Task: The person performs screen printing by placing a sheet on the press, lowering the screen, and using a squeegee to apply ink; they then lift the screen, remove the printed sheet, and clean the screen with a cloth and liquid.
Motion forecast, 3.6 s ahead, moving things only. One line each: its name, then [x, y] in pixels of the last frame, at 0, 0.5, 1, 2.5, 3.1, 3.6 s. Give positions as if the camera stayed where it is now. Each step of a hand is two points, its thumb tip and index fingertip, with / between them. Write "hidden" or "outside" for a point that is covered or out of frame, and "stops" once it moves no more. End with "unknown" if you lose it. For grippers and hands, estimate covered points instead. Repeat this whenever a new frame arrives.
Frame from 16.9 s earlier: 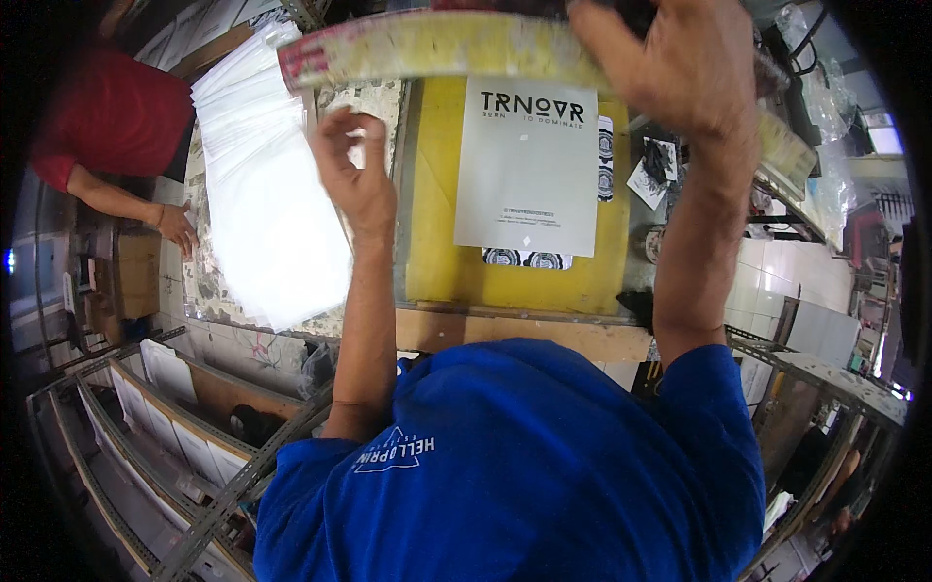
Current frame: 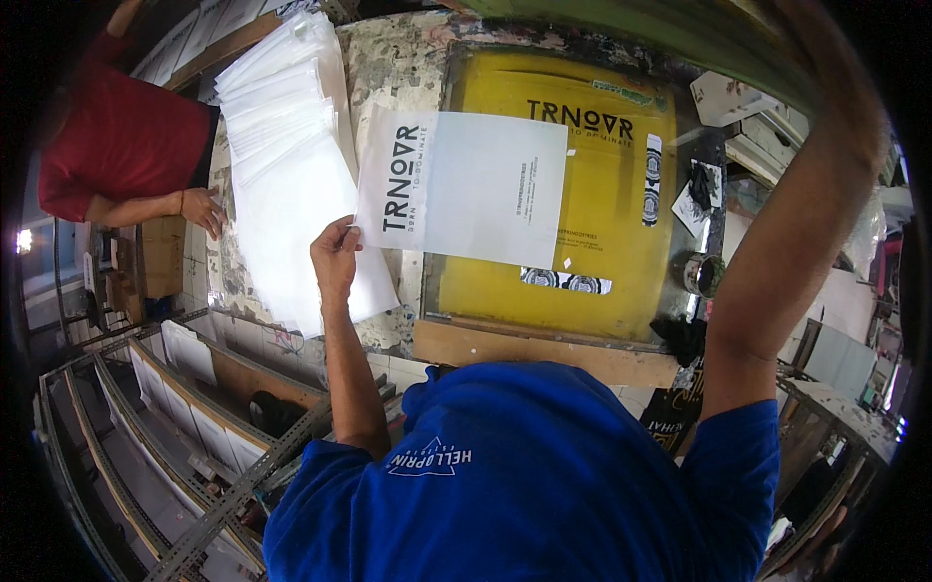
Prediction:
wooden screen printing frame with green mesh: hidden hidden [677, 37] [576, 154] [566, 153] [549, 179]
red ink-stained squeegee: hidden hidden hidden [575, 262] [579, 158] [573, 37]
white sheet with TRNOVR logo: [463, 186] [422, 169] [320, 197] [219, 159] stops
left hand: [355, 229]/[354, 218] [301, 216]/[297, 202] [225, 241]/[222, 233] [495, 297]/[443, 248] [498, 298]/[447, 250] [499, 292]/[452, 245]

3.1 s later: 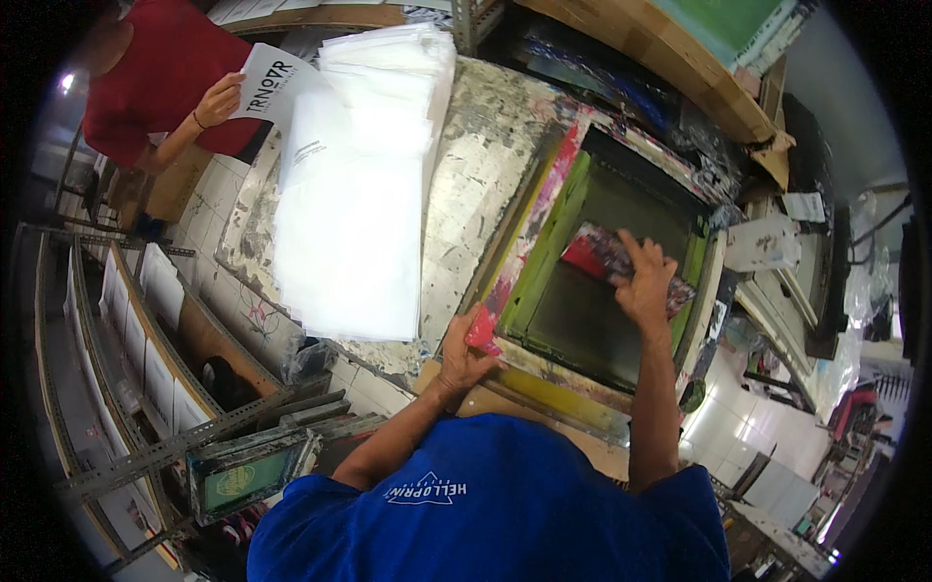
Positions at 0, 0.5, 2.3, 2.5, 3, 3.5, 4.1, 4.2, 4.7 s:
wooden screen printing frame with green mesh: [609, 259] [591, 277] [613, 279] [626, 282] [665, 271] [671, 272] [690, 276] stops
red ink-stained squeegee: [626, 271] [652, 161] [684, 163] stops
small dark hand tool: hidden hidden [607, 431] [606, 427] [610, 366] [604, 337] [626, 338] [624, 338] [625, 329]
left hand: [505, 363]/[477, 306] [511, 359]/[484, 304] [518, 348]/[485, 292] [531, 343]/[492, 280] [568, 288]/[513, 217] [575, 275]/[523, 210] [594, 274]/[542, 203] [592, 274]/[540, 200] [598, 269]/[538, 190]
right hand: [618, 282]/[623, 231] [650, 174]/[653, 129] [597, 441]/[597, 423] [598, 435]/[601, 417] [601, 374]/[604, 354] [601, 347]/[600, 327] [620, 341]/[621, 322] [619, 338]/[620, 319] [621, 330]/[622, 310]

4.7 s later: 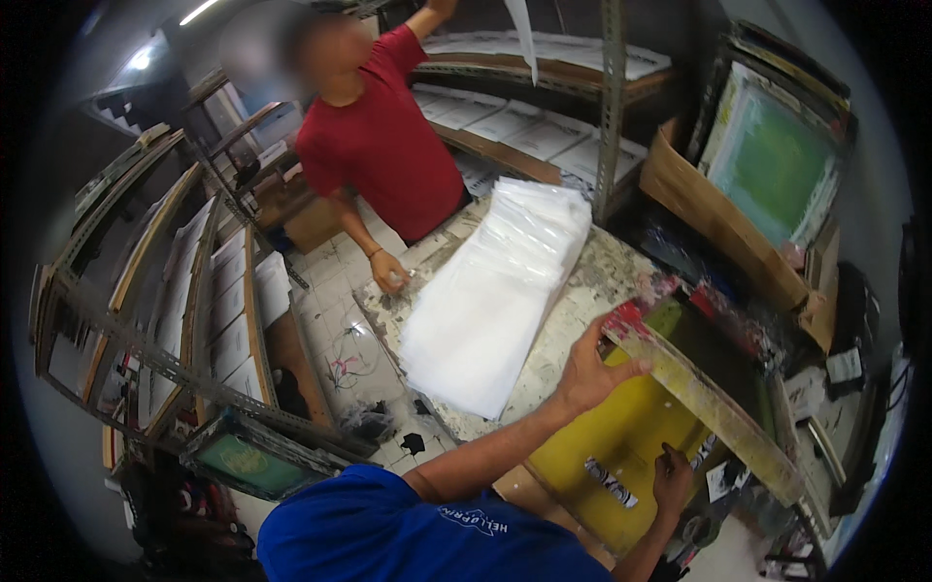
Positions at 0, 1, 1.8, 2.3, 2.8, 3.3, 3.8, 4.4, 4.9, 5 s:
wooden screen printing frame with green mesh: [708, 378] [737, 374] [728, 369] [726, 367] [724, 361] [723, 361] stops
small dark hand tool: [666, 463] [675, 407] [672, 398] [674, 400] [678, 400] [667, 401] [709, 437] [631, 482] [624, 474] [624, 474]
left hand: [651, 364]/[626, 313] [659, 332]/[636, 298] [663, 334]/[638, 300] [664, 332]/[642, 301] stops
right hand: [662, 462]/[668, 446] [670, 409]/[675, 405] [662, 402]/[672, 398] [666, 402]/[674, 400] [668, 402]/[675, 400] [661, 404]/[670, 404] [712, 434]/[714, 433] [624, 484]/[628, 477] [618, 478]/[621, 471] [619, 478]/[622, 472]

